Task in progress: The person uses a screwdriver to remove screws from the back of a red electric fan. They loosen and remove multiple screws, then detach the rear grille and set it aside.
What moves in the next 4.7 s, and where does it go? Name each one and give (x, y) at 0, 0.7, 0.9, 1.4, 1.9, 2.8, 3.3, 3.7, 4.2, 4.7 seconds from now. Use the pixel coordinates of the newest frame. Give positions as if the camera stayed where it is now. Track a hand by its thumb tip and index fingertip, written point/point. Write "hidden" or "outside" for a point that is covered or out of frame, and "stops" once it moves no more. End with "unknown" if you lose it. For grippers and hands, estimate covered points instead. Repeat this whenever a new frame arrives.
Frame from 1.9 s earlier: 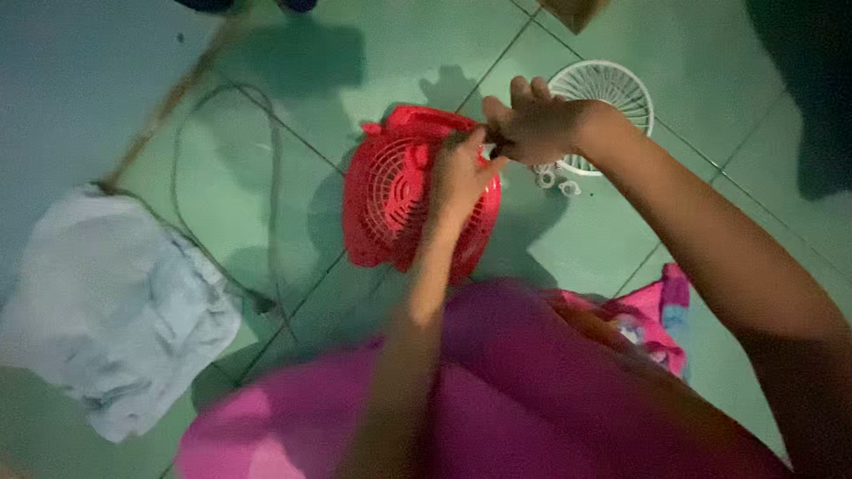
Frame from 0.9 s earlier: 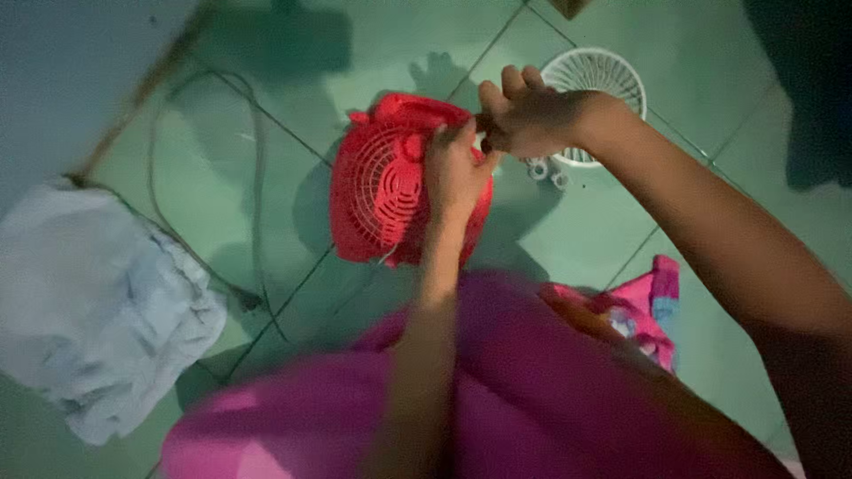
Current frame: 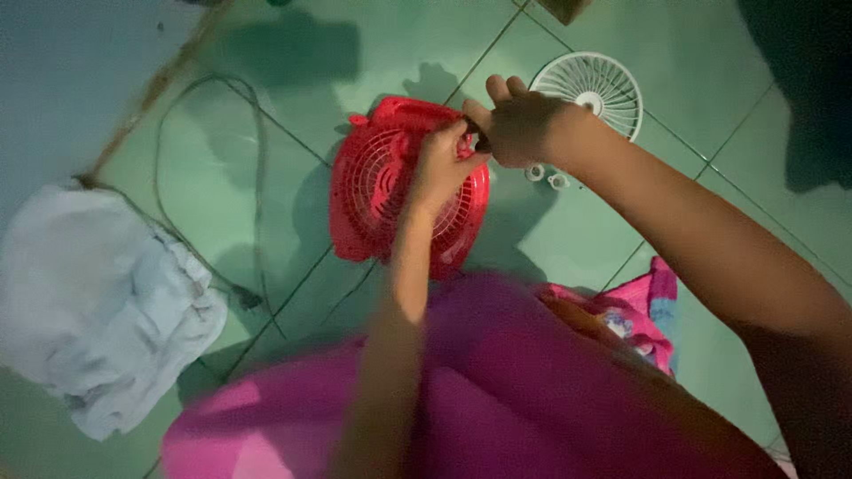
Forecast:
red electric fan: (409, 188) (409, 188) (409, 188) (409, 188) (409, 188) (409, 188) (403, 195) (398, 212) (397, 235) (413, 257)
black and orange screwdriver: (478, 137) (470, 130) (479, 133) (483, 150) (485, 151) (484, 147) (483, 161) (481, 174) (498, 211) (495, 211)
left hand: (488, 153)/(478, 135) (487, 150)/(483, 126) (482, 151)/(474, 126) (502, 166)/(489, 136) (496, 162)/(480, 148) (501, 149)/(480, 134) (436, 102)/(434, 80) (434, 161)/(412, 134) (411, 181)/(362, 148) (425, 154)/(414, 177)
right hand: (490, 156)/(475, 115) (481, 148)/(480, 108) (475, 152)/(467, 119) (477, 147)/(495, 123) (475, 126)/(522, 145) (475, 123)/(522, 135) (474, 173)/(450, 140) (470, 154)/(501, 135) (517, 250)/(533, 215) (510, 244)/(517, 213)

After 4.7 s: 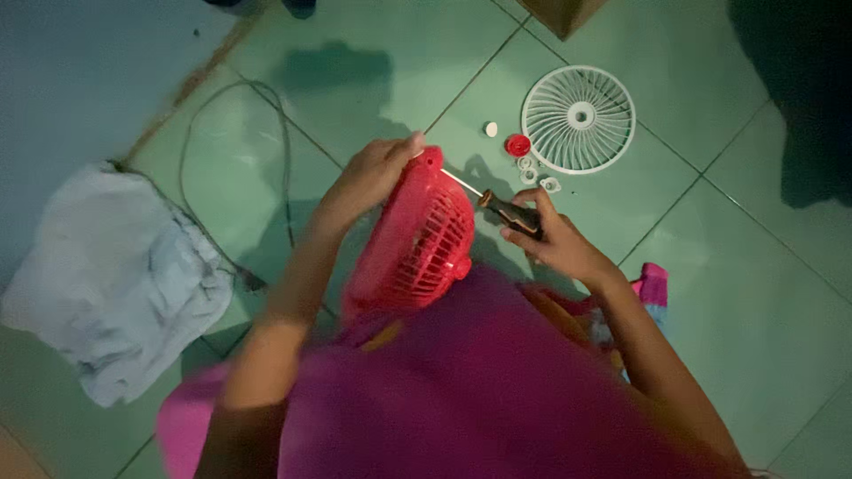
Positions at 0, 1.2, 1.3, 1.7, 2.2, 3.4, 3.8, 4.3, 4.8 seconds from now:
left hand: (429, 145)/(419, 167) (424, 153)/(432, 146) (429, 156)/(436, 150) (432, 163)/(431, 164) (433, 165)/(399, 169) (419, 159)/(408, 161) (414, 161)/(417, 155) (405, 161)/(423, 149) (410, 160)/(425, 151)

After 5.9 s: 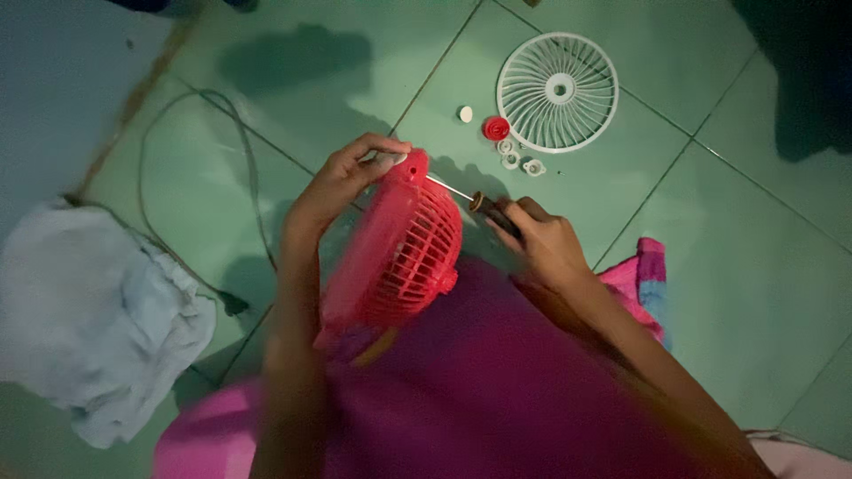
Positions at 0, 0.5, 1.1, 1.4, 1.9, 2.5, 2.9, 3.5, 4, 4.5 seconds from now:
red electric fan: (395, 249) (393, 246) (396, 245) (394, 240) (397, 238) (400, 234) (403, 234) (413, 229) (401, 231) (397, 227)
left hand: (392, 157)/(405, 150) (401, 150)/(405, 149) (405, 151)/(411, 147) (404, 149)/(407, 143) (410, 146)/(417, 138) (408, 138)/(414, 131) (405, 140)/(413, 133) (431, 236)/(379, 180) (436, 190)/(403, 135) (407, 123)/(397, 128)
right hand: (494, 231)/(503, 210) (499, 233)/(507, 213) (500, 229)/(496, 220) (501, 233)/(509, 215) (510, 218)/(498, 213) (513, 231)/(517, 200) (517, 219)/(521, 208) (504, 225)/(522, 201) (511, 211)/(507, 219) (497, 220)/(519, 197)

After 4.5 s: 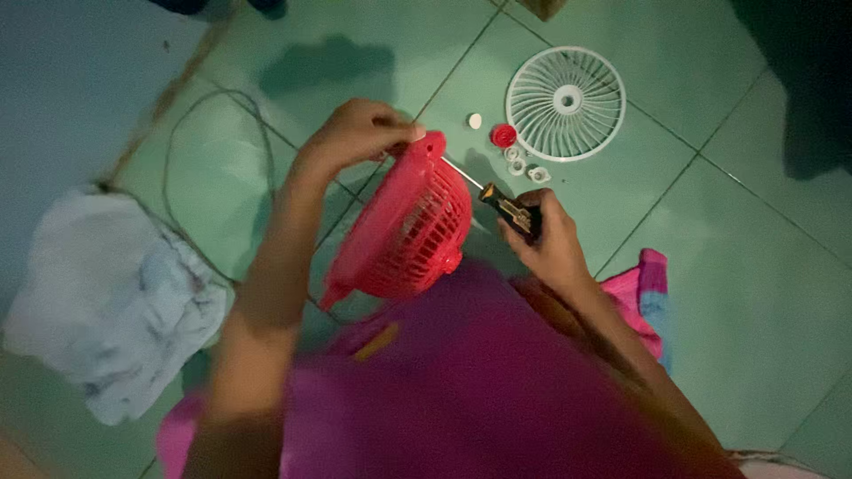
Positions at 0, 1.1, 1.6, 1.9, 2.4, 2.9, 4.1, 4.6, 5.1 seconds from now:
red electric fan: (405, 224) (417, 224) (417, 214) (370, 172) (362, 126) (407, 147) (424, 156) (434, 184) (438, 196)
black and orange screwdriver: (498, 200) (520, 208) (510, 205) (504, 174) (504, 84) (529, 120) (508, 111) (475, 85) (459, 102)
left hand: (420, 124)/(411, 129) (441, 139)/(425, 146) (419, 215)/(401, 171) (373, 142)/(363, 123) (359, 57)/(320, 37) (420, 79)/(398, 57) (433, 89)/(407, 83) (428, 114)/(404, 108) (430, 131)/(411, 118)
right hand: (502, 223)/(525, 202) (526, 237)/(536, 203) (523, 230)/(535, 206) (519, 200)/(533, 172) (522, 98)/(532, 81) (539, 125)/(556, 113) (496, 127)/(515, 98) (452, 83)/(499, 81) (451, 107)/(471, 86)

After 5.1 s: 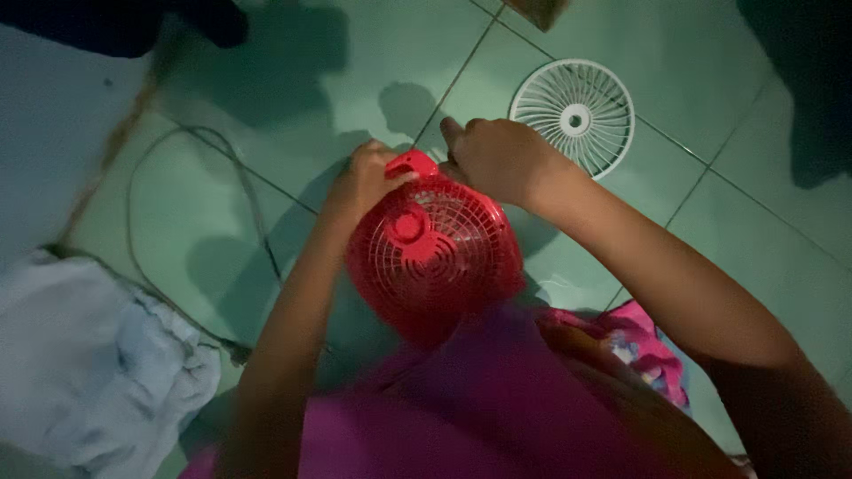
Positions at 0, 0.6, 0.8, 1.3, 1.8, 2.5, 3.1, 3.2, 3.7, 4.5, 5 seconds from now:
left hand: (416, 176)/(395, 162) (463, 189)/(455, 172) (467, 181)/(452, 173) (470, 176)/(457, 143) (462, 171)/(447, 144) (460, 168)/(443, 137) (460, 153)/(448, 149) (466, 154)/(447, 144) (464, 162)/(455, 133) (453, 167)/(443, 146) (465, 157)/(447, 160)
right hand: (444, 167)/(462, 142) (469, 187)/(448, 157) (461, 191)/(441, 147) (457, 166)/(461, 136) (442, 168)/(447, 124) (455, 166)/(436, 132) (440, 139)/(478, 143) (442, 147)/(465, 129) (453, 170)/(449, 124) (442, 169)/(430, 129) (427, 140)/(470, 135)

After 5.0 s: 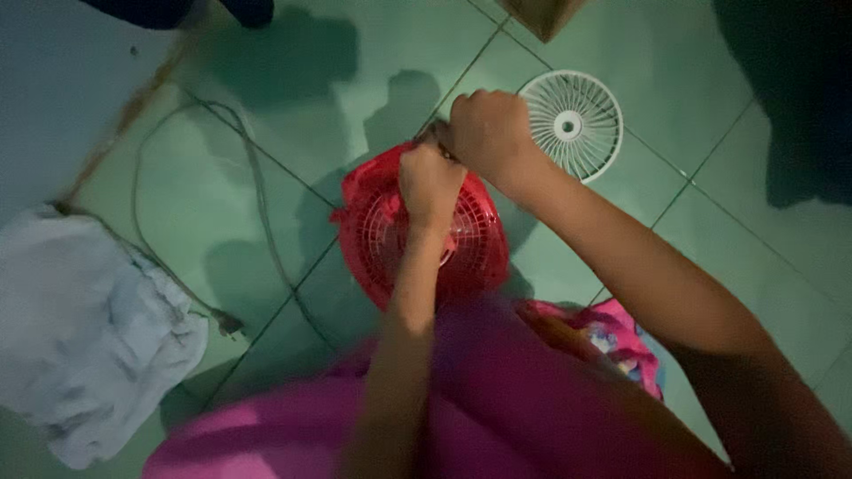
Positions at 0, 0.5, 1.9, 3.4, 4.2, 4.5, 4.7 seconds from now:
black and orange screwdriver: (445, 146) (446, 143) (458, 153) (467, 146) (469, 149) (445, 146) (451, 151)
left hand: (468, 143)/(451, 145) (455, 158)/(444, 147) (473, 158)/(448, 143) (482, 154)/(452, 150) (477, 159)/(450, 156) (465, 164)/(448, 149) (418, 158)/(399, 130)
right hand: (434, 124)/(474, 123) (463, 166)/(446, 123) (448, 163)/(463, 132) (466, 164)/(468, 161) (460, 94)/(490, 140) (432, 153)/(464, 129) (454, 158)/(449, 126)

